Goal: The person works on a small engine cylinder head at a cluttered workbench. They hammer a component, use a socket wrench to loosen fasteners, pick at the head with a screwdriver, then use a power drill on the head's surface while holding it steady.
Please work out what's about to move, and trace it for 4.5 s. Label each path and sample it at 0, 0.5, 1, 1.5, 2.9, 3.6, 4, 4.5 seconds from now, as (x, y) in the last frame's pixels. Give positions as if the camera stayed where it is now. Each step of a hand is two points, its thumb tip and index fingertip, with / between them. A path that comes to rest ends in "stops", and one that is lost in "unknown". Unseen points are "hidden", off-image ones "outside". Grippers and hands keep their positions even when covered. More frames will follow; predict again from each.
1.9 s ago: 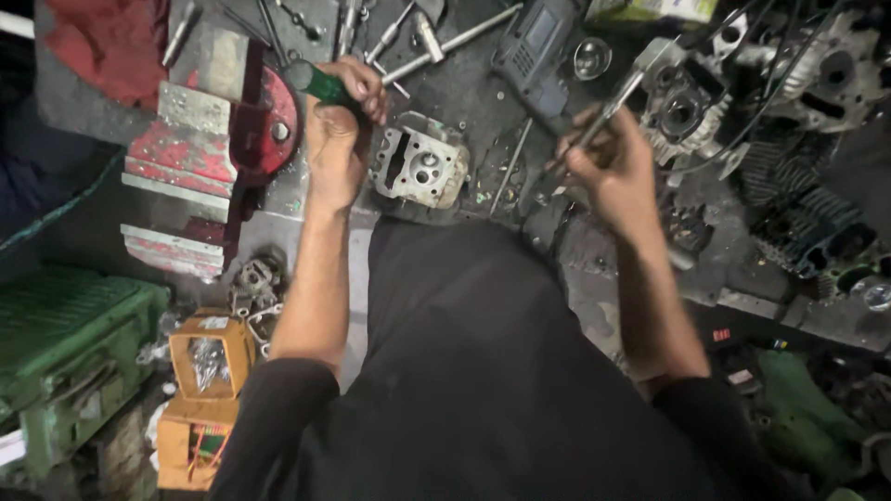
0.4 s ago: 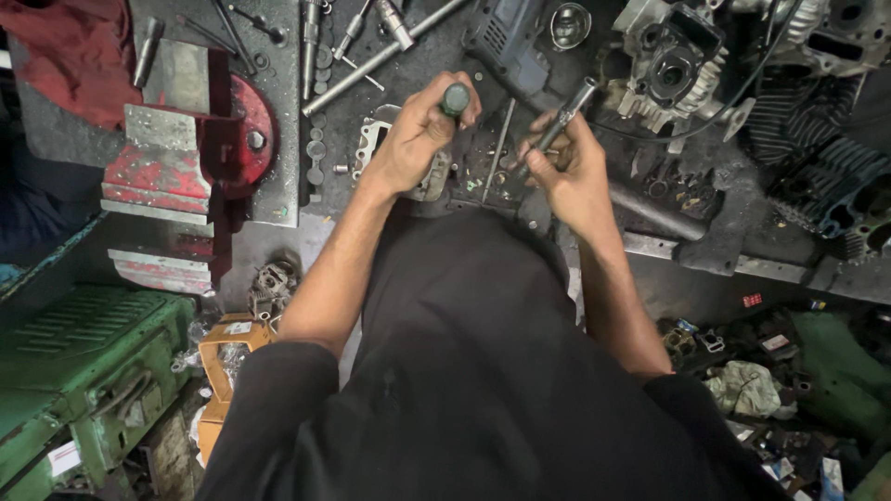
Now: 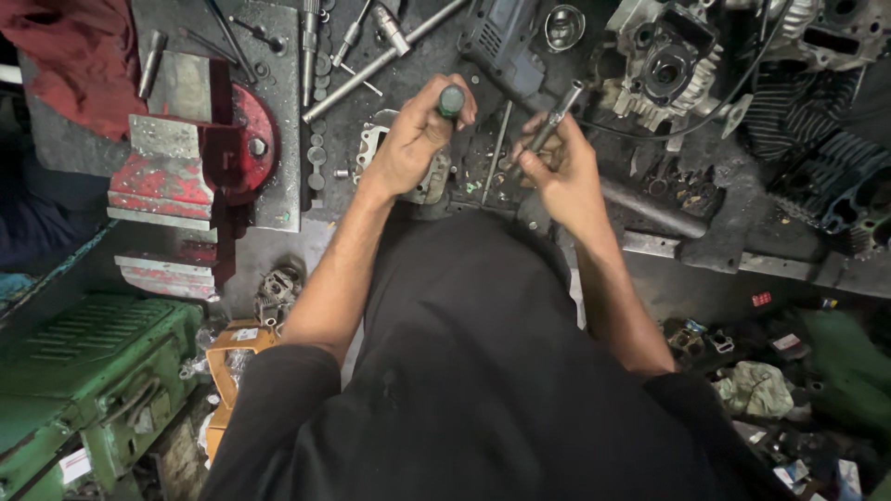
green-handled screwdriver: (448, 106) (485, 109) (441, 117) (437, 91) (443, 111) (450, 116) (461, 121) (485, 130)
long steel socket tool: (551, 122) (614, 123) (744, 124) (645, 110) (605, 129) (591, 109) (590, 110) (569, 116)
left hand: (439, 125)/(466, 118) (481, 121)/(495, 106) (448, 132)/(460, 113) (431, 112)/(457, 103) (455, 125)/(465, 100) (452, 137)/(463, 125) (465, 139)/(474, 127) (483, 145)/(489, 118)
right hand: (526, 156)/(534, 131) (783, 144)/(863, 125) (631, 114)/(665, 114) (599, 120)/(640, 103) (560, 107)/(567, 91) (581, 115)/(598, 98) (582, 110)/(593, 98) (724, 123)/(744, 124)

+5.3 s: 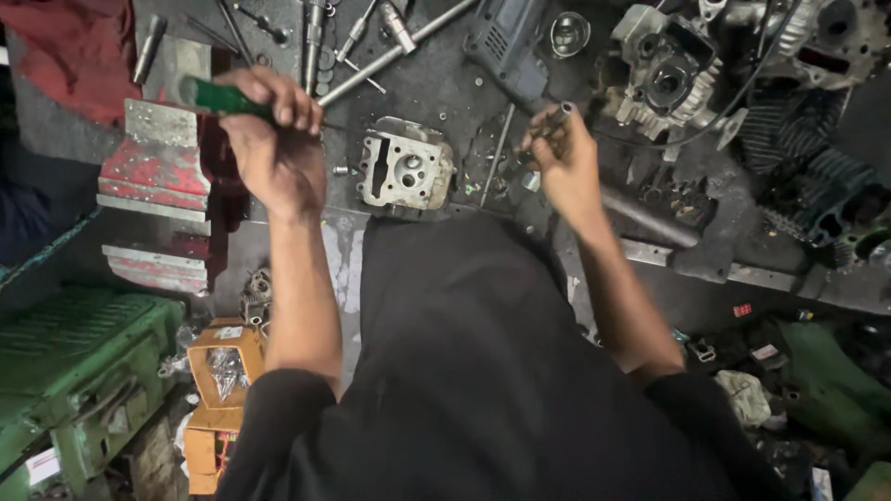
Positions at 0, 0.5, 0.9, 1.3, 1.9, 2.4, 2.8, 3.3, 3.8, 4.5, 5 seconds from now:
green-handled screwdriver: (244, 102) (364, 75) (386, 73) (414, 76) (436, 74) (447, 71) (465, 79) (479, 94) (416, 55) (456, 60) (472, 64)
long steel socket tool: (548, 127) (515, 129) (511, 137) (510, 134) (512, 130) (514, 128) (547, 111) (671, 38) (688, 64) (648, 91) (643, 101)
left hand: (244, 114)/(272, 102) (360, 98)/(384, 72) (385, 100)/(413, 67) (415, 101)/(438, 74) (428, 100)/(460, 71) (435, 98)/(472, 69) (460, 96)/(491, 74) (483, 107)/(500, 81) (405, 79)/(438, 57) (460, 86)/(477, 56) (473, 83)/(492, 60)
right hand: (535, 138)/(538, 115) (518, 135)/(508, 120) (511, 145)/(503, 132) (503, 141)/(499, 132) (505, 138)/(501, 128) (507, 138)/(501, 127) (525, 115)/(525, 105) (629, 51)/(635, 42) (656, 57)/(676, 51) (629, 94)/(644, 78) (618, 99)/(634, 94)

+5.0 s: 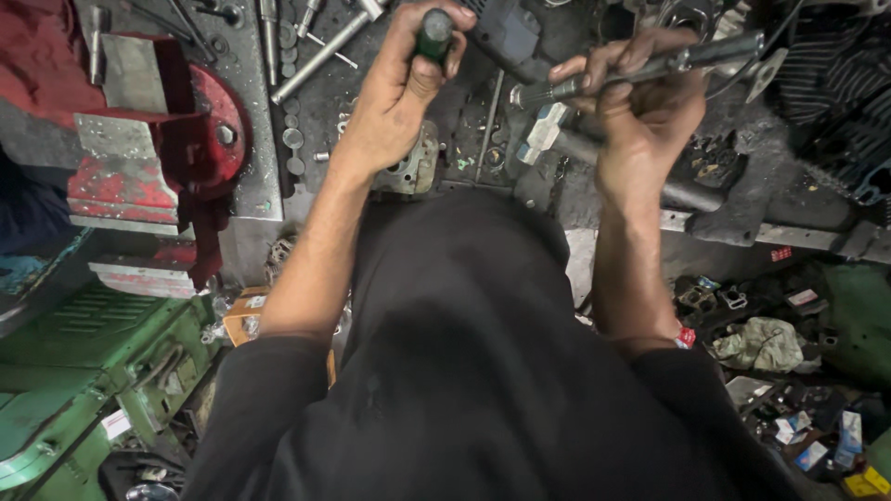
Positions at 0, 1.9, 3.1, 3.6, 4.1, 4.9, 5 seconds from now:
green-handled screwdriver: (434, 40) (489, 64) outside hidden hidden hidden hidden
long steel socket tool: (640, 70) hidden (460, 80) (457, 83) (442, 72) stops
left hand: (433, 67)/(460, 29) (482, 80)/(497, 51) outside unknown

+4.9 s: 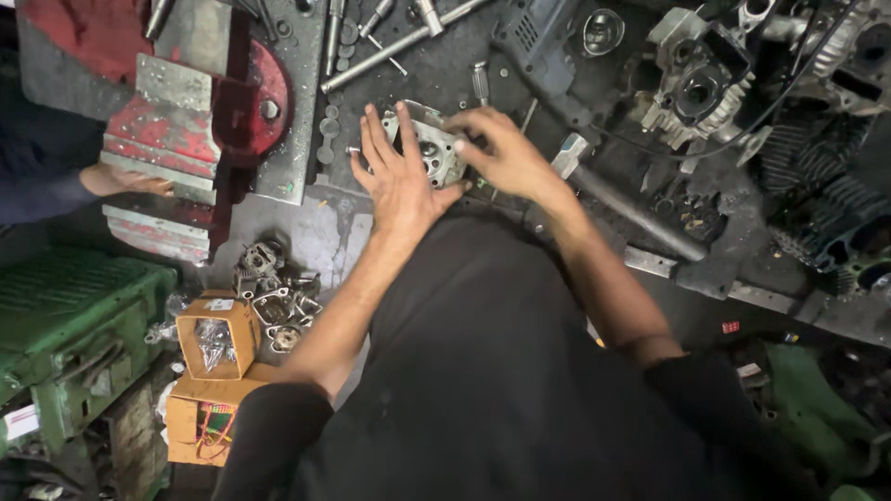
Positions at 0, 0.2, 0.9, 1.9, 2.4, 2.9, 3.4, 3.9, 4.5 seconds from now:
small aluminium cylinder head with green gasket: (422, 150) (425, 147) (489, 218) (509, 191) (511, 152) (520, 163) (523, 182) (525, 186) (519, 226)
left hand: (465, 191)/(395, 104) (468, 188)/(398, 102) (522, 255)/(460, 235) (523, 250)/(508, 190) (521, 216)/(505, 126) (518, 227)/(527, 133) (504, 242)/(543, 155) (510, 249)/(540, 144) (490, 287)/(565, 148)
right hand: (457, 146)/(448, 122) (484, 141)/(480, 129) (544, 205)/(516, 194) (565, 176)/(548, 163) (550, 175)/(561, 152) (595, 185)/(605, 156) (563, 196)/(566, 161) (579, 180)/(579, 159) (557, 296)/(565, 241)

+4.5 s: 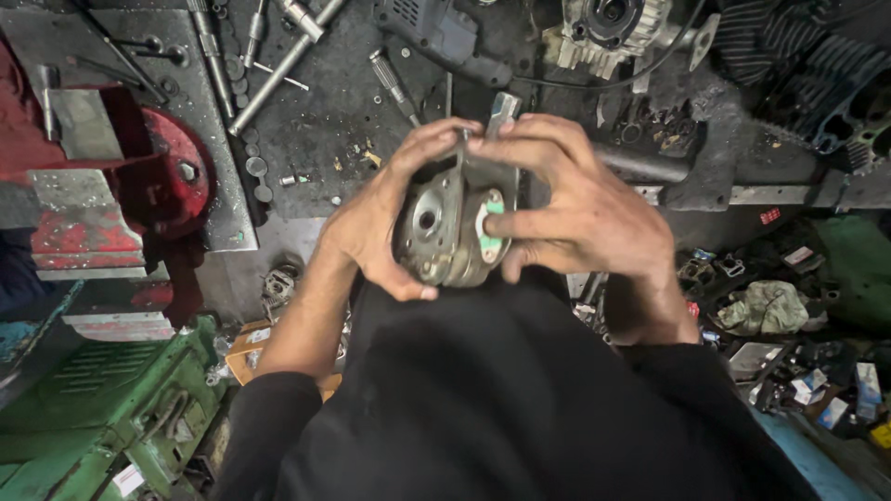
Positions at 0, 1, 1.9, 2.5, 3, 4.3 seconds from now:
small aluminium cylinder head with green gasket: (455, 218) (395, 290) (372, 231) (397, 183) (472, 236) (442, 279)
left hand: (436, 292)/(452, 139) (334, 301)/(453, 193) (332, 293)/(381, 136) (370, 234)/(371, 116) (432, 288)/(454, 166) (411, 315)/(416, 206)
right hand: (505, 284)/(496, 226) (446, 318)/(443, 286) (425, 243)/(410, 232) (456, 207)/(441, 177) (501, 251)/(492, 232) (462, 276)/(465, 271)

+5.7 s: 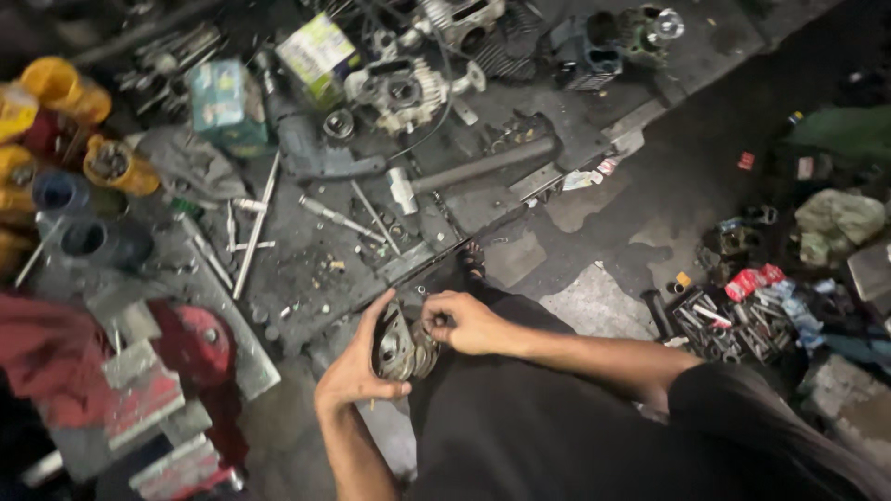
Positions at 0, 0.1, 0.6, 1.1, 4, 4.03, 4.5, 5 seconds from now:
small aluminium cylinder head with green gasket: (405, 341) (406, 342) (326, 269) (318, 273) stops
dark green corded power drill: hidden hidden hidden hidden outside outside (827, 3) (831, 75)
left hand: (405, 391)/(389, 292) (405, 389)/(385, 292) (341, 314)/(331, 240) (377, 298)/(352, 285) (472, 259)/(457, 242) (472, 263)/(456, 245) (517, 207)/(490, 179) (548, 108)/(549, 89)
right hand: (434, 333)/(432, 327) (435, 326)/(432, 323) (455, 261)/(438, 271) (447, 243)/(435, 227) outside outside outside (861, 123)/outside

